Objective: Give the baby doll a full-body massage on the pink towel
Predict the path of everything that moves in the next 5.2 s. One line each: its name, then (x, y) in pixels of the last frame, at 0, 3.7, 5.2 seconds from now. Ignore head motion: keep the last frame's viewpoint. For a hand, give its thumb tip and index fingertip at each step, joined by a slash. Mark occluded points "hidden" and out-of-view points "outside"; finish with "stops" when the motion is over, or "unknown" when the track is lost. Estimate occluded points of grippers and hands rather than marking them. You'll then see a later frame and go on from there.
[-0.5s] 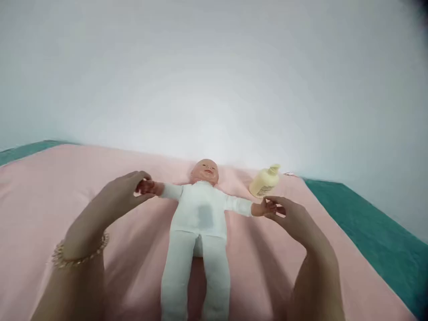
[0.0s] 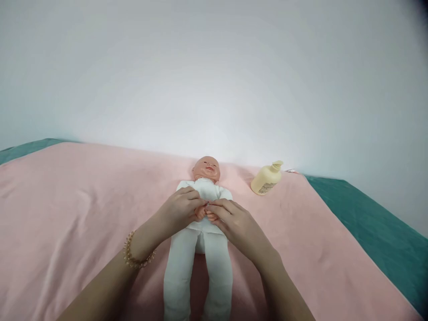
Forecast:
baby doll in white: (200, 218) (203, 214) (203, 209)
left hand: (202, 207)/(206, 206) (135, 197)/(147, 183) (196, 213)/(223, 198)
right hand: (212, 216)/(206, 211) (279, 224)/(261, 209) (214, 223)/(207, 218)

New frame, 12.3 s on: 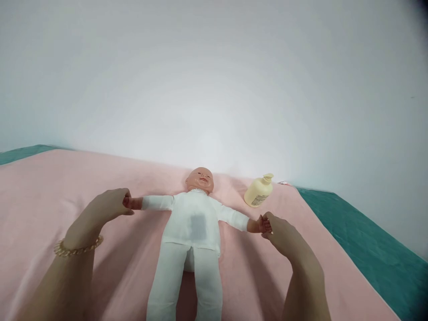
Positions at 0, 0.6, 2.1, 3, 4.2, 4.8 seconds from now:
left hand: (131, 207)/(126, 207) (180, 226)/(187, 228) (147, 191)/(149, 177) (126, 202)/(125, 202) (190, 224)/(215, 214) (183, 215)/(199, 195)
right hand: (271, 234)/(266, 232) (216, 238)/(213, 232) (266, 240)/(255, 229) (269, 238)/(262, 229) (206, 235)/(200, 228) (215, 227)/(208, 223)

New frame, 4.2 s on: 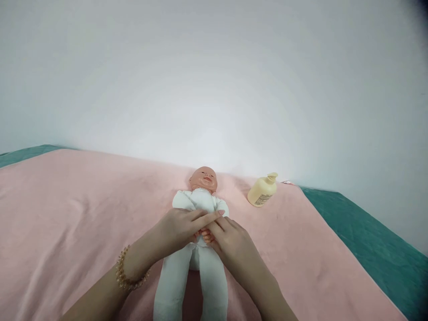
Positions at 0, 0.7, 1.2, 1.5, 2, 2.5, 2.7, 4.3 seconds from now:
left hand: (194, 223)/(220, 213) (188, 214)/(204, 194) unknown
right hand: (210, 234)/(204, 227) (220, 226)/(213, 222) (268, 235)/(258, 216) (267, 236)/(254, 219) (262, 237)/(267, 231) (259, 206)/(262, 199) (255, 197)/(256, 190) (238, 178)/(241, 179)

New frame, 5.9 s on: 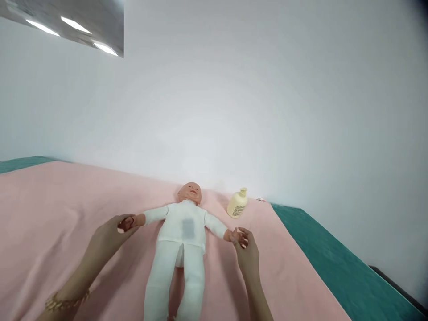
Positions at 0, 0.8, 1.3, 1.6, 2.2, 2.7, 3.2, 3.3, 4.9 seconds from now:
baby doll in white: (183, 235) (182, 235) (181, 235) (182, 236) (182, 243) (180, 243) (181, 242) (181, 243) (182, 236)
left hand: (136, 225)/(134, 220) (175, 184)/(173, 187) (173, 187)/(170, 192) (171, 183)/(170, 185) (145, 217)/(141, 208) unknown
right hand: (233, 236)/(238, 230) (212, 189)/(211, 192) (210, 193)/(210, 195) (213, 188)/(215, 189) (225, 231)/(234, 225) (213, 257)/(215, 248) (215, 260)/(219, 243) (224, 249)/(229, 236) (219, 192)/(219, 194)

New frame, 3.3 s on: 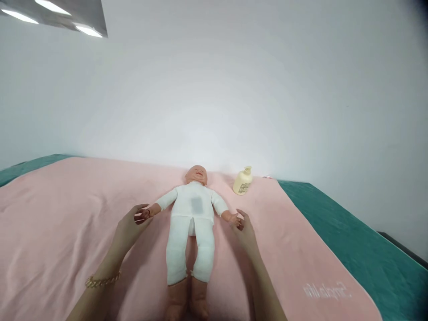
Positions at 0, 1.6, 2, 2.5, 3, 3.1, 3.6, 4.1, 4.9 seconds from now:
left hand: (153, 217)/(149, 207) (170, 171)/(170, 176) (154, 192)/(144, 186) (162, 220)/(155, 213) (157, 219)/(150, 206) (153, 214)/(146, 199) (168, 169)/(160, 163) (179, 172)/(177, 179) (172, 169)/(170, 166)
right hand: (231, 220)/(236, 210) (225, 172)/(224, 174) (234, 203)/(239, 195) (220, 230)/(225, 221) (232, 222)/(237, 209) (238, 213)/(244, 203) (231, 173)/(228, 173) (220, 173)/(217, 178) (227, 174)/(226, 174)

